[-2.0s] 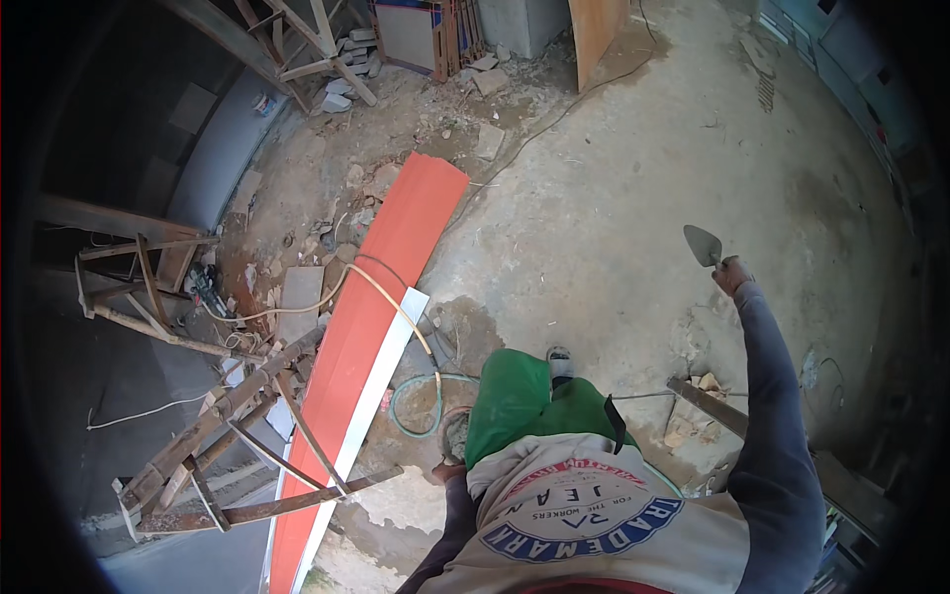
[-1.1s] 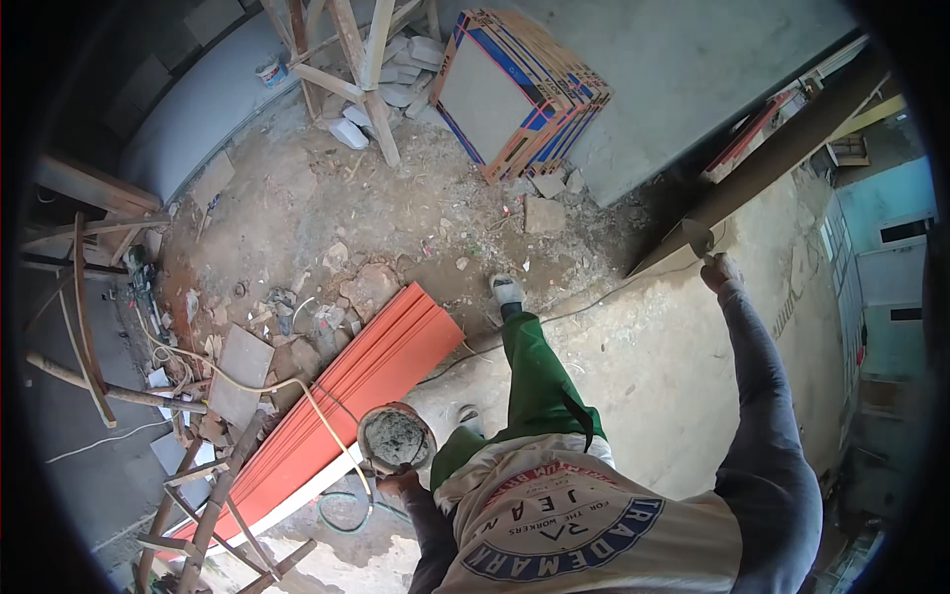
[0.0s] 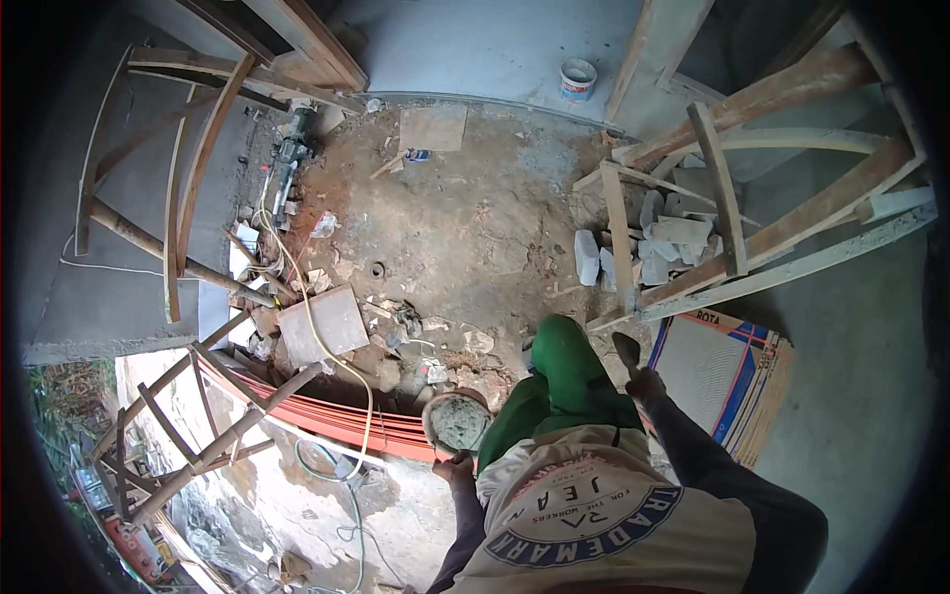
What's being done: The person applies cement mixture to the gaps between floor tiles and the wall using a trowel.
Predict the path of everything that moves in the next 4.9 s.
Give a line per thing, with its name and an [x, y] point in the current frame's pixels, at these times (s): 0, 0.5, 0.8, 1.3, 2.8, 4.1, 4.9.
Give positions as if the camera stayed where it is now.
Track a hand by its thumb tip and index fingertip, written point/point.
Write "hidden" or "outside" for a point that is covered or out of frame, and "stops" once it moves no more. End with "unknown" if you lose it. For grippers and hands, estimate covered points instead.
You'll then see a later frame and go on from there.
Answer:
pointed trowel with wooden handle: [629, 358] [584, 129] [587, 79] [618, 29] [567, 3] hidden [618, 64]
orange bucket of cement mix: [457, 423] [443, 332] [434, 301] [415, 173] outside outside [671, 26]
left hand: [427, 456]/[439, 465] [440, 333]/[420, 338] [443, 296]/[421, 311] [412, 162]/[399, 174] outside outside [671, 15]/[664, 13]
right hand: [630, 383]/[635, 375] [596, 144]/[607, 138] [585, 89]/[598, 90] [618, 36]/[628, 35] outside/[573, 7] outside [607, 50]/[603, 54]

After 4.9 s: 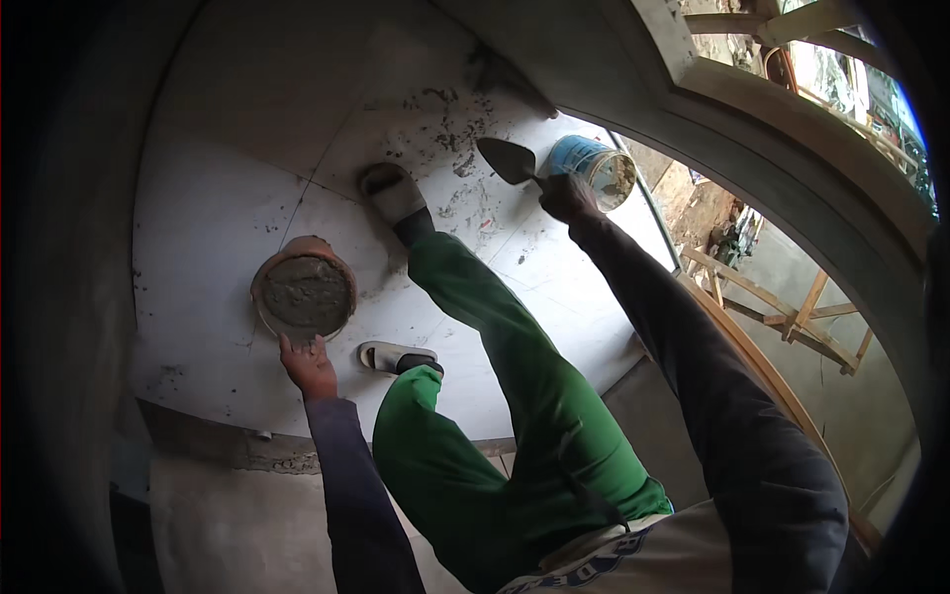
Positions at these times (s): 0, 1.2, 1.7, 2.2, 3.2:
pointed trowel with wooden handle: [518, 168] [493, 151] [422, 32] [468, 79] [461, 112]
orange bucket of cement mix: [304, 291] [321, 272] stops
thin red stick: hidden [429, 4] [279, 56] [249, 88] [202, 152]
left hand: [283, 332]/[297, 333] [430, 7]/[426, 1] [288, 61]/[285, 57] [218, 120]/[196, 111] [186, 260]/[179, 228]
right hand: [554, 198]/[555, 193] [496, 159]/[494, 148] [457, 53]/[457, 43] [489, 105]/[483, 93] [440, 140]/[434, 137]

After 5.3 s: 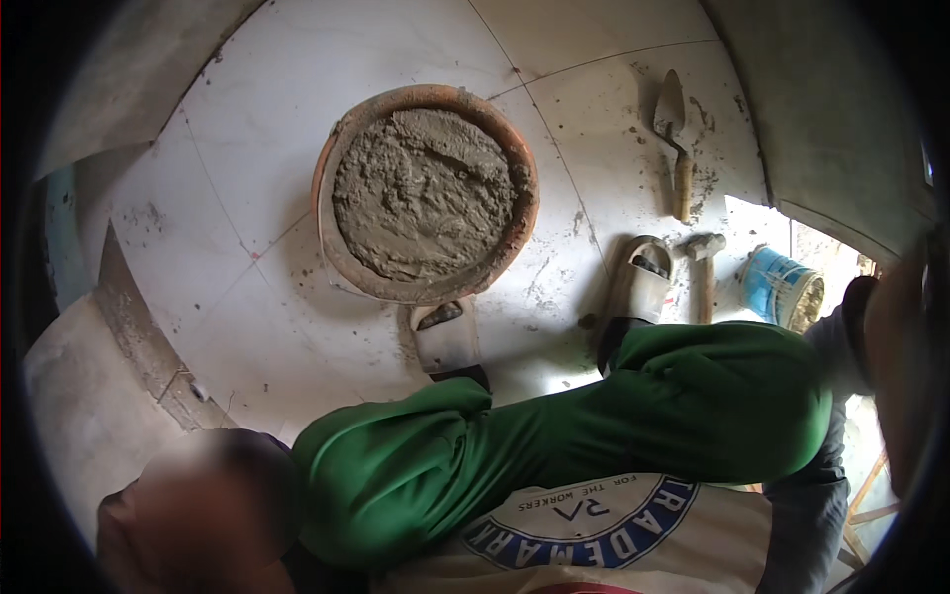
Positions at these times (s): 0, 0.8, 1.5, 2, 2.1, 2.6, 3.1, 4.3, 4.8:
pointed trowel with wooden handle: [674, 134] [632, 120] [734, 228] [730, 251] [740, 268] [732, 235] [697, 174] [717, 185] [753, 196]
orange bucket of cement mix: [426, 195] [432, 197] [600, 202] [636, 186] [620, 179] [598, 162] [474, 141] stops
right hand: [781, 156]/[761, 89] [658, 176]/[660, 166] [732, 273]/[736, 272] [721, 286]/[715, 290] [728, 297]/[724, 299] [738, 280]/[732, 278] [729, 233]/[728, 227] [758, 226]/[747, 238] [766, 227]/[759, 245]

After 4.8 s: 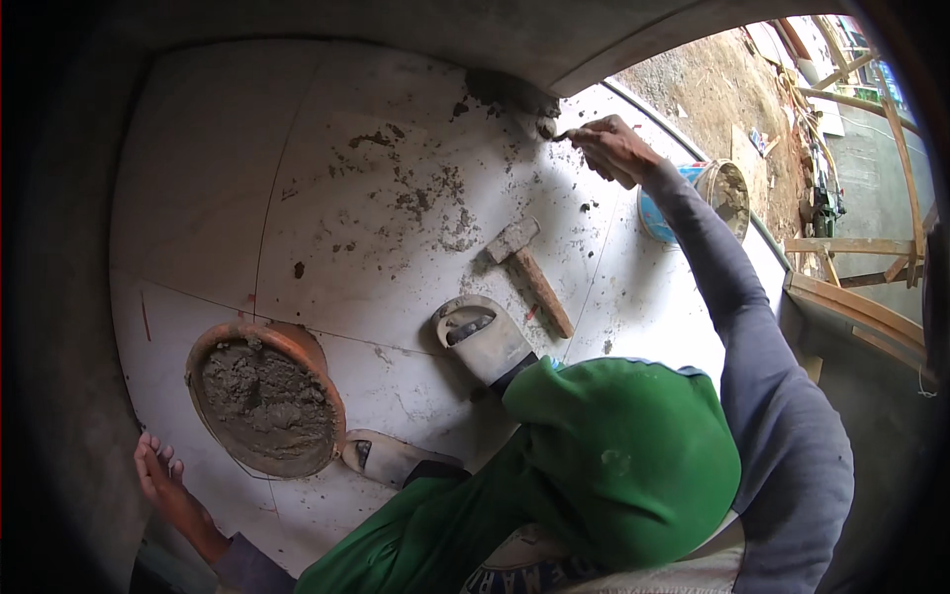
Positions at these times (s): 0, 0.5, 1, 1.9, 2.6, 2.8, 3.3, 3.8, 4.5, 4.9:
pointed trowel with wooden handle: [531, 119] [503, 122] [536, 127] [436, 114] [442, 131] [485, 126] [439, 83] [372, 134] [417, 73] [433, 78]
left hand: [142, 444]/[146, 431] [149, 425]/[156, 415] [157, 420]/[163, 414] [172, 462]/[176, 458] [159, 453]/[162, 449] [156, 445]/[158, 440] [170, 451]/[172, 445] [187, 484]/[191, 478] [188, 469]/[190, 463] [186, 465]/[190, 459]
right hand: [569, 137]/[583, 159] [530, 115]/[543, 133] [563, 134]/[570, 147] [470, 96]/[481, 115] [484, 124]/[499, 146] [513, 130]/[522, 144] [466, 100]/[467, 107] [412, 116]/[428, 133] [428, 81]/[444, 97] [446, 82]/[455, 99]

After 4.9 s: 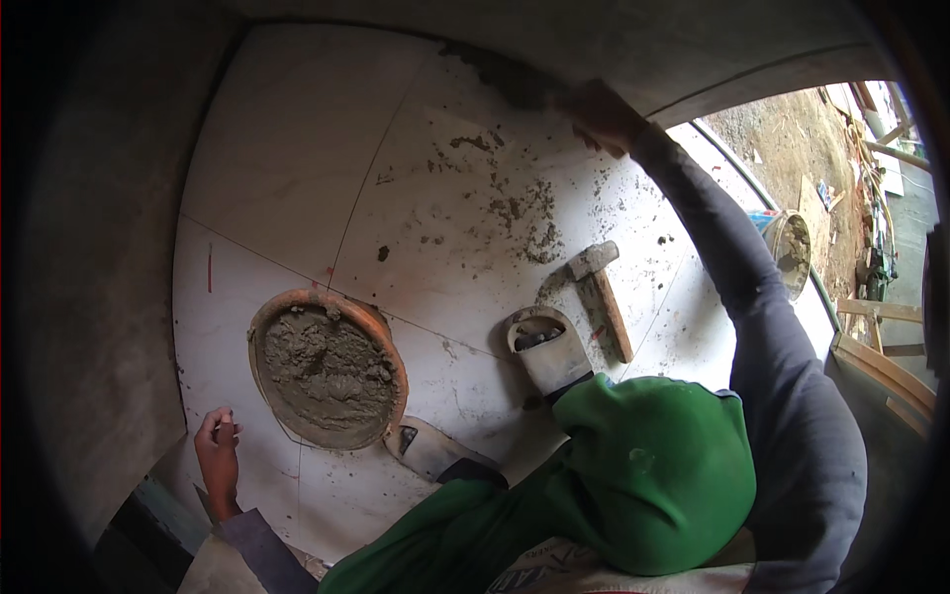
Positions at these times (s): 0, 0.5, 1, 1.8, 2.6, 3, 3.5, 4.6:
pointed trowel with wooden handle: [536, 91] [514, 81] [463, 72] [579, 102] [626, 107] [642, 128] [666, 200] [717, 198]
left hand: [222, 413]/[226, 409] [223, 414]/[227, 408] [233, 425]/[237, 421] [195, 423]/[201, 427] [192, 408]/[198, 412] [199, 399]/[204, 401] [196, 389]/[200, 392] [164, 315]/[166, 320]
right hand: [548, 97]/[554, 115] [538, 107]/[537, 102] [484, 78]/[492, 102] [586, 139]/[585, 129] [634, 157]/[634, 151] [653, 180]/[657, 177] [660, 222]/[653, 237] [691, 208]/[691, 214]

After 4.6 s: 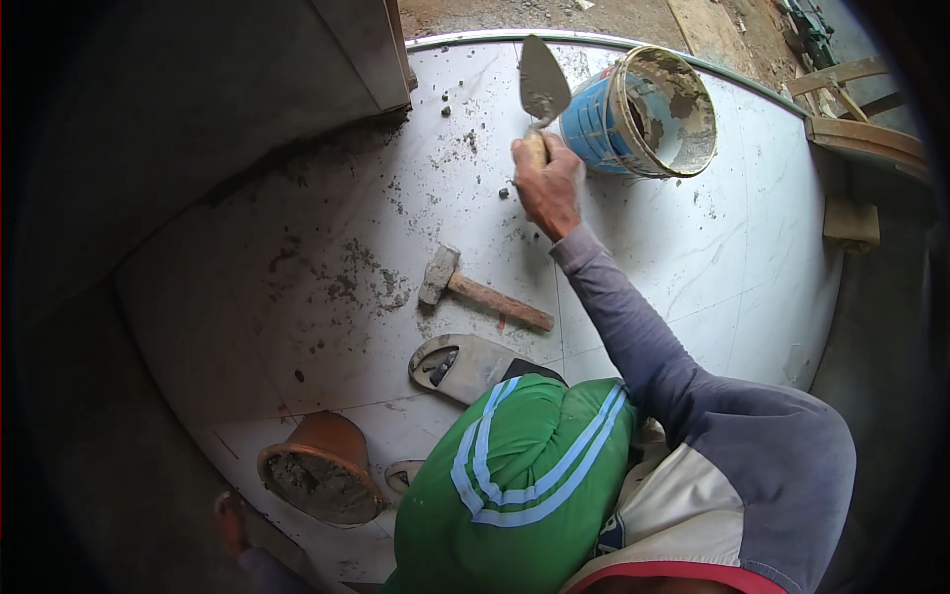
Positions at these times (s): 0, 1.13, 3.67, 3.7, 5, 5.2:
pointed trowel with wooden handle: [542, 101] [394, 309] [463, 86] [456, 88] [431, 152] [430, 139]
blue and white paint bucket: [640, 116] [697, 141] stops
left hand: [226, 498]/[230, 499] [276, 491]/[293, 479] [261, 499]/[283, 499] stops
right hand: [514, 140]/[526, 138] [450, 328]/[453, 319] [485, 89]/[474, 105] [483, 86]/[468, 104] [477, 145]/[450, 174] [473, 143]/[446, 171]

